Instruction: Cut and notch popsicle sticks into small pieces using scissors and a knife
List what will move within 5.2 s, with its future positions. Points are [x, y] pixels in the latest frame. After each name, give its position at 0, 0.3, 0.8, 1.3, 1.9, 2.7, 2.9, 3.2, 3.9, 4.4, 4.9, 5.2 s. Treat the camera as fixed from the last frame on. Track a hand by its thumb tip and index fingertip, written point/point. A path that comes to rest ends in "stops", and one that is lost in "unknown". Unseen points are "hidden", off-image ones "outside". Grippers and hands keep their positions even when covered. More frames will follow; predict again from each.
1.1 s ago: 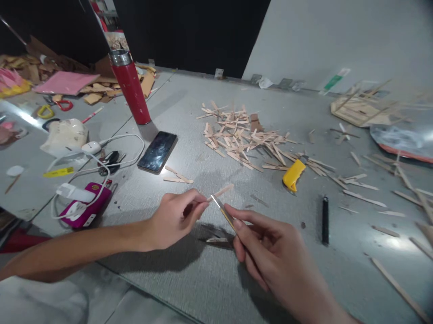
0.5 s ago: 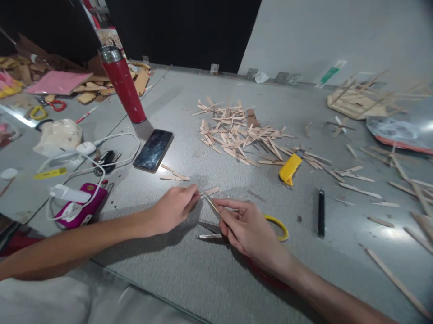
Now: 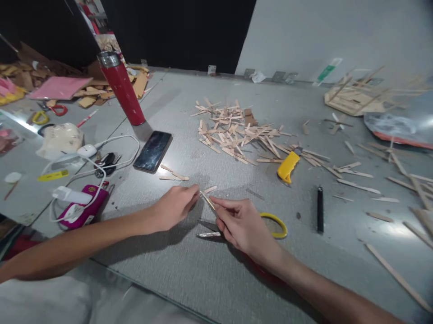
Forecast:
slim metal craft knife: [211, 205] [211, 205] [213, 201] [211, 200] [209, 196] [210, 188] [213, 196] [213, 200] [211, 202] [209, 200] stops
wooden popsicle stick: [206, 191] [206, 190] [207, 188] [205, 186] [203, 188] [201, 184] [205, 181] [206, 182] [205, 186] [204, 185] stops
left hand: [197, 195]/[196, 203] [197, 195]/[196, 203] [197, 197]/[192, 202] [195, 196]/[190, 201] [203, 185]/[203, 180] [195, 184]/[193, 188] [198, 190]/[193, 198] [196, 191]/[191, 198] [195, 195]/[189, 200] [193, 194]/[191, 198] [192, 191]/[191, 194] [192, 190]/[192, 196]
right hand: [211, 203]/[202, 201] [210, 202]/[200, 203] [215, 202]/[204, 197] [215, 206]/[204, 196] [229, 216]/[207, 192] [225, 208]/[210, 189] [218, 204]/[208, 188] [215, 203]/[207, 197] [214, 203]/[203, 197] [209, 199]/[200, 205] [215, 201]/[208, 191] [214, 203]/[208, 197]

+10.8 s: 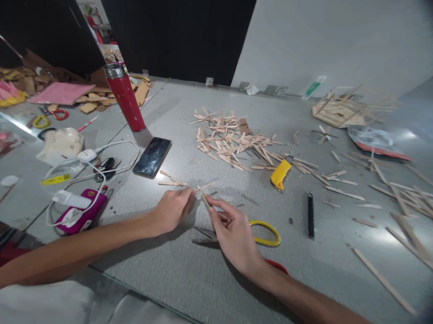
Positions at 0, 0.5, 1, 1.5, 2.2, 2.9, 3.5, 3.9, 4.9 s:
slim metal craft knife: [206, 202] [207, 202] [207, 201] [207, 203] [207, 202] [206, 204] [208, 202] [227, 196] [222, 197]
wooden popsicle stick: [206, 185] [204, 184] [207, 189] [204, 188] [206, 185] [204, 189] [207, 187] [201, 172] [211, 196]
left hand: [191, 196]/[190, 205] [192, 196]/[191, 205] [193, 198]/[191, 208] [194, 201]/[191, 210] [193, 195]/[191, 204] [195, 201]/[195, 208] [195, 200]/[194, 207] [190, 182]/[194, 192] [194, 199]/[202, 220]
right hand: [208, 207]/[201, 200] [209, 208]/[201, 201] [209, 207]/[201, 201] [208, 207]/[200, 201] [208, 207]/[202, 201] [206, 209]/[199, 204] [209, 206]/[204, 197] [226, 205]/[222, 194] [222, 210]/[218, 202]

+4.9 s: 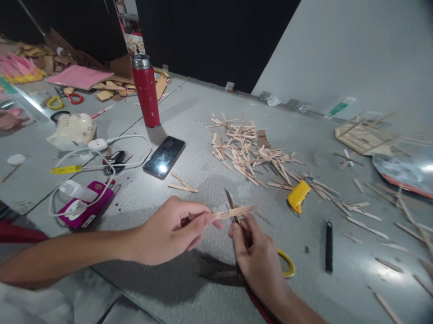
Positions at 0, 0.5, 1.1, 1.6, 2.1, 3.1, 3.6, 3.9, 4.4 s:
slim metal craft knife: [235, 211] [232, 231] [221, 233] [219, 230] [219, 231] [221, 225] stops
wooden popsicle stick: [232, 213] [219, 225] [215, 228] [215, 227] [215, 226] [218, 223] stops
left hand: [214, 215]/[218, 237] [205, 220]/[196, 235] [206, 223]/[195, 233] [207, 223]/[194, 233] [209, 223]/[194, 233] [209, 220]/[198, 233] stops
right hand: [234, 225]/[229, 215] [253, 244]/[237, 233] [243, 245]/[224, 224] [242, 246]/[223, 224] [245, 249]/[224, 226] [242, 228]/[235, 236] [240, 231]/[233, 237] [238, 232]/[232, 231] [234, 230]/[225, 230]

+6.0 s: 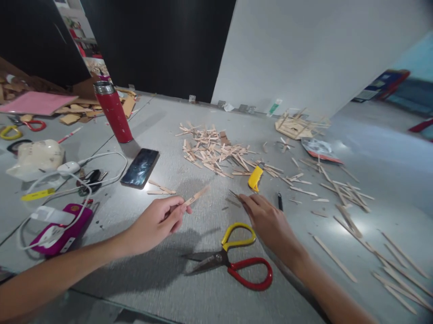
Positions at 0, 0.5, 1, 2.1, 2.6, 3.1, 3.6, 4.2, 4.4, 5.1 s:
slim metal craft knife: [238, 197] [250, 191] [219, 218] [222, 216] [216, 217] [207, 227] [202, 228] stops
wooden popsicle stick: [196, 196] [201, 204] [199, 211] [195, 210] [195, 209] [190, 218] stops
left hand: [189, 205]/[188, 218] [189, 209]/[187, 224] [189, 214]/[185, 229] [188, 210]/[185, 221] [190, 213]/[183, 224] [183, 234]/[166, 241] [189, 232]/[197, 220] stops
right hand: [252, 206]/[239, 198] [254, 201]/[247, 195] [226, 226]/[219, 217] [223, 223]/[212, 210] [221, 224]/[212, 217] [214, 230]/[201, 225] [215, 234]/[200, 229] [217, 235]/[200, 227] [216, 234]/[199, 227] [221, 236]/[201, 230]

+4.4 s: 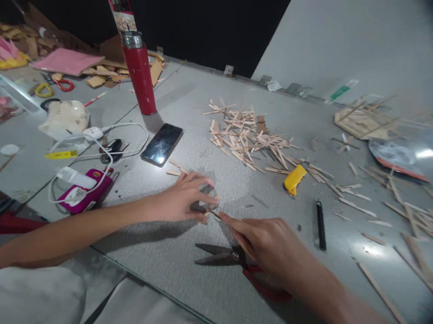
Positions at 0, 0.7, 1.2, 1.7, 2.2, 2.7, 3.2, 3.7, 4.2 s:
slim metal craft knife: [221, 219] [219, 218] [218, 220] [220, 218] [219, 217] [218, 219] [214, 212] [213, 220] hidden
right hand: [236, 230]/[217, 218] [240, 233]/[219, 221] [245, 237]/[219, 220] [242, 235]/[219, 219] [242, 235]/[219, 220] [245, 237]/[218, 220] [236, 220]/[226, 226] [238, 239]/[217, 224] unknown

